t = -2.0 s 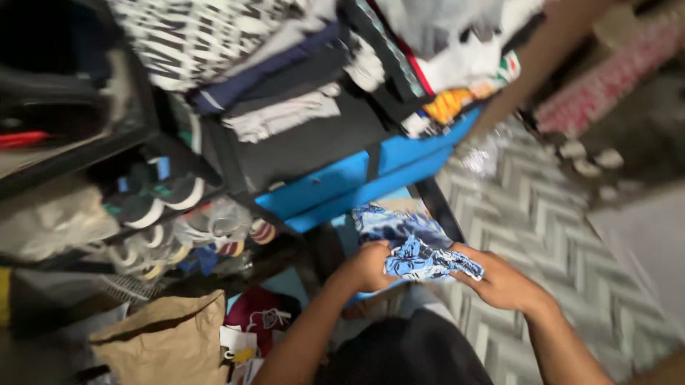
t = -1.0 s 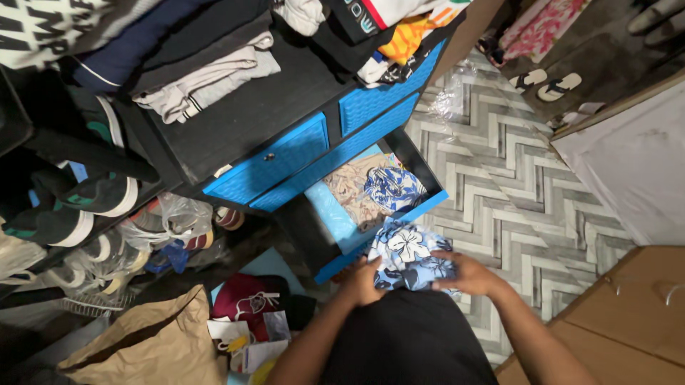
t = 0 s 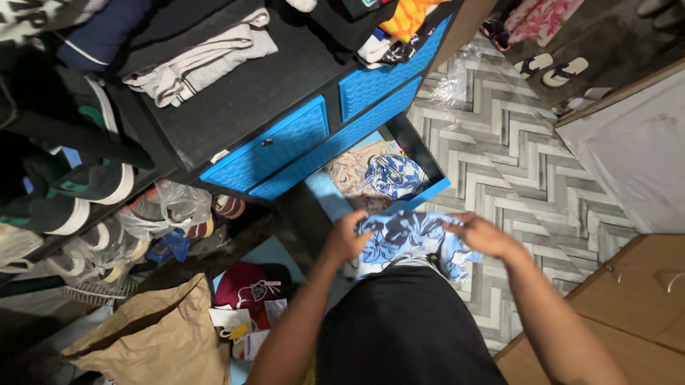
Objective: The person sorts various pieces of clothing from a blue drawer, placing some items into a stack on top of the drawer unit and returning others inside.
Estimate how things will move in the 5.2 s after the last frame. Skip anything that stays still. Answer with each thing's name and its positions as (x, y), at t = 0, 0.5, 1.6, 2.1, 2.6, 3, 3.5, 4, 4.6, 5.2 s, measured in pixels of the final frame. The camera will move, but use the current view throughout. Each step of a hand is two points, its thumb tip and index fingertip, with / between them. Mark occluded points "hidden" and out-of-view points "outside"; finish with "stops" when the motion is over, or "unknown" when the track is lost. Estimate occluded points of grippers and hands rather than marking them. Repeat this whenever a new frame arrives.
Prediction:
light blue floral shorts: (412, 242) (394, 209) (407, 164) outside outside outside outside outside stops
white shorts with blue leaf print: (395, 176) (395, 176) (395, 176) (395, 176) (395, 176) (395, 176) (395, 176) (395, 176) (384, 164) (384, 166)
left hand: (374, 234)/(370, 220) (318, 165)/(333, 167) (333, 143)/(323, 114) outside outside outside outside (341, 64)/(335, 50) (372, 210)/(368, 206) (388, 187)/(355, 176)
right hand: (445, 227)/(447, 225) (484, 182)/(441, 182) (479, 172)/(482, 136) outside outside outside outside (355, 62)/(346, 18) (384, 168)/(387, 145) (419, 157)/(410, 149)

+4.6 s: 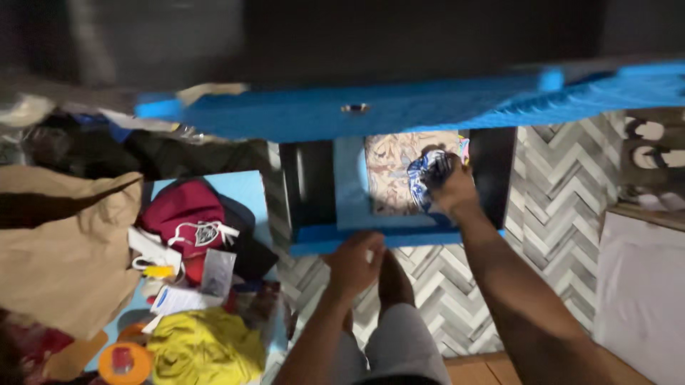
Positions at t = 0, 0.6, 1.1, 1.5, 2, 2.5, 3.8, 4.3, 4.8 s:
white shorts with blue leaf print: (430, 179) (433, 198) (436, 257) (421, 280) (454, 279) (466, 317) outside outside outside
left hand: (383, 247)/(382, 238) (421, 235)/(392, 194) (392, 301)/(388, 255) (390, 324)/(332, 267) (401, 359)/(421, 302) (458, 380)/(452, 318) outside outside outside
right hand: (428, 185)/(450, 160) (484, 220)/(479, 200) (505, 301)/(467, 278) (431, 301)/(432, 274) (447, 301)/(438, 279) (473, 302)/(460, 279) outside outside outside

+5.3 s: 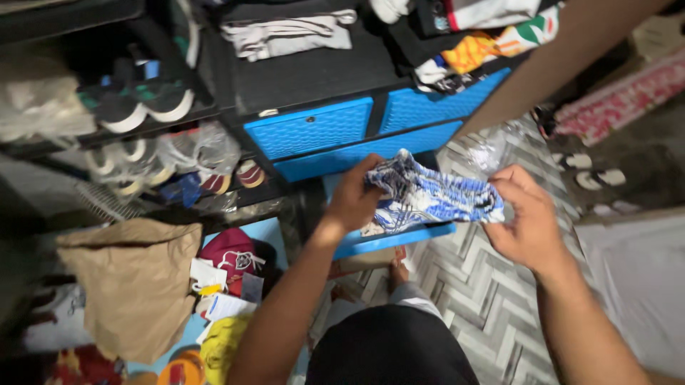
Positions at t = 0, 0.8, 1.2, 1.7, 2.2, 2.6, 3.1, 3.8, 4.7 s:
white shorts with blue leaf print: (428, 197) (426, 310) (427, 293) (425, 297) (425, 286) (464, 202) outside outside outside
left hand: (384, 188)/(392, 168) (388, 323)/(392, 309) (398, 282)/(393, 257) (402, 289)/(393, 283) (393, 274)/(397, 268) (410, 183)/(407, 166) outside outside outside
right hand: (481, 208)/(478, 188) (452, 345)/(449, 324) (461, 294)/(474, 282) (451, 294)/(451, 305) (463, 275)/(450, 277) (541, 216)/(519, 195) outside outside outside

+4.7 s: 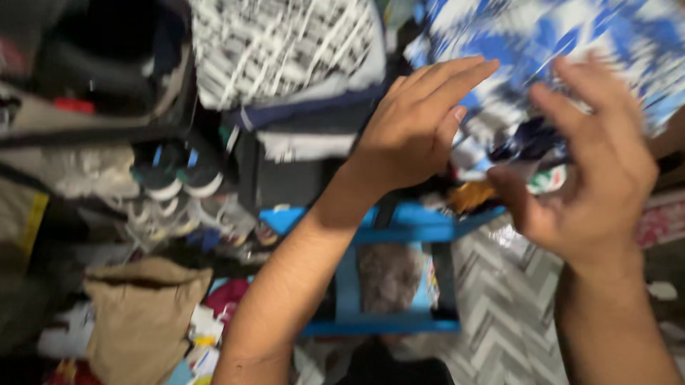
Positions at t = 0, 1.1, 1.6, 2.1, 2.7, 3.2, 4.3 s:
beige patterned shorts: (390, 276) (391, 273) (391, 269) (373, 286) (346, 298) (368, 291) (365, 323)
left hand: (455, 115)/(482, 72) (381, 291)/(377, 283) (379, 295)/(374, 282) (370, 297)/(351, 278) (342, 327)/(343, 304) (307, 320)/(318, 305) (352, 320)/(386, 330)
right hand: (484, 158)/(533, 83) (384, 284)/(397, 262) (376, 288)/(383, 274) (368, 316)/(366, 295) (407, 296)/(383, 301) (435, 293)/(415, 280) outside/(363, 335)

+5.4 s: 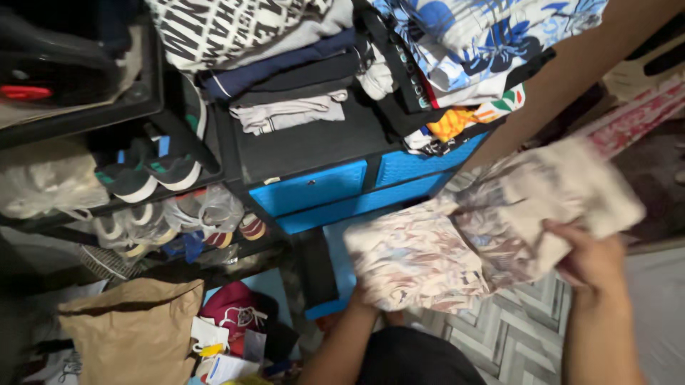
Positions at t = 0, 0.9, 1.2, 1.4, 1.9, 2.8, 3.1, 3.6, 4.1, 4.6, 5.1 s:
beige patterned shorts: (482, 230) (480, 263) (498, 274) (499, 266) outside outside outside hidden hidden hidden hidden
light blue liner sheet: (342, 257) (342, 257) (342, 257) (342, 257) (342, 257) (342, 257) (342, 257) (342, 257) (383, 249) (392, 247) (393, 244)
left hand: (368, 244)/(389, 238) (401, 249)/(414, 225) (432, 254)/(451, 230) (413, 272)/(441, 241) (525, 25)/outside outside (457, 8)/outside (355, 243)/(353, 240) (365, 276)/(347, 277) (366, 282)/(358, 282) (375, 275)/(362, 260)
right hand: (550, 223)/(560, 192) (557, 175)/(495, 176) (503, 248)/(462, 236) (489, 248)/(465, 231) outside outside outside (391, 239)/(380, 231) (438, 272)/(439, 272) (423, 262)/(431, 262) (429, 243)/(436, 250)

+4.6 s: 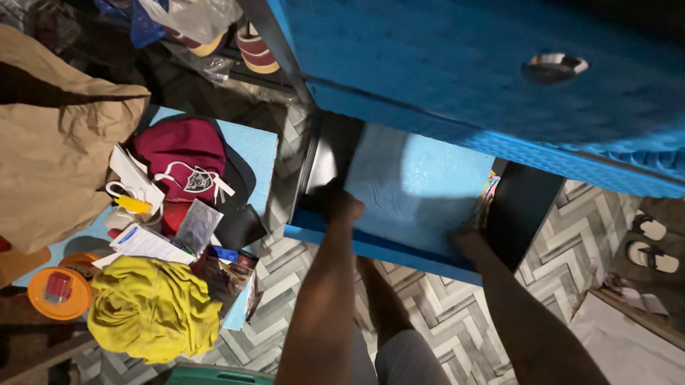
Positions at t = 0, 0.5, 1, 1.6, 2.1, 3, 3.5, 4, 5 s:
light blue liner sheet: (417, 190) (425, 196) (436, 205) (394, 258) (220, 290) (92, 221) (57, 246) (89, 302) (89, 302)
multicolored printed garment: (489, 190) (489, 190) (489, 190) (489, 190) (489, 190) (489, 190) (489, 190) (430, 204) (406, 219)
left hand: (358, 207)/(347, 197) (377, 224)/(373, 190) (381, 229)/(363, 182) (327, 335)/(295, 274) outside/(76, 384) (120, 299)/(112, 288) (43, 346)/outside (343, 315)/(333, 293) (412, 281)/(402, 257)
right hand: (439, 234)/(445, 237) (464, 221)/(463, 229) (498, 229)/(499, 230) (476, 289)/(471, 281) (335, 280)/(337, 263) (175, 213)/(182, 176) (197, 226)/(200, 196) (390, 235)/(384, 220) (425, 251)/(421, 244)

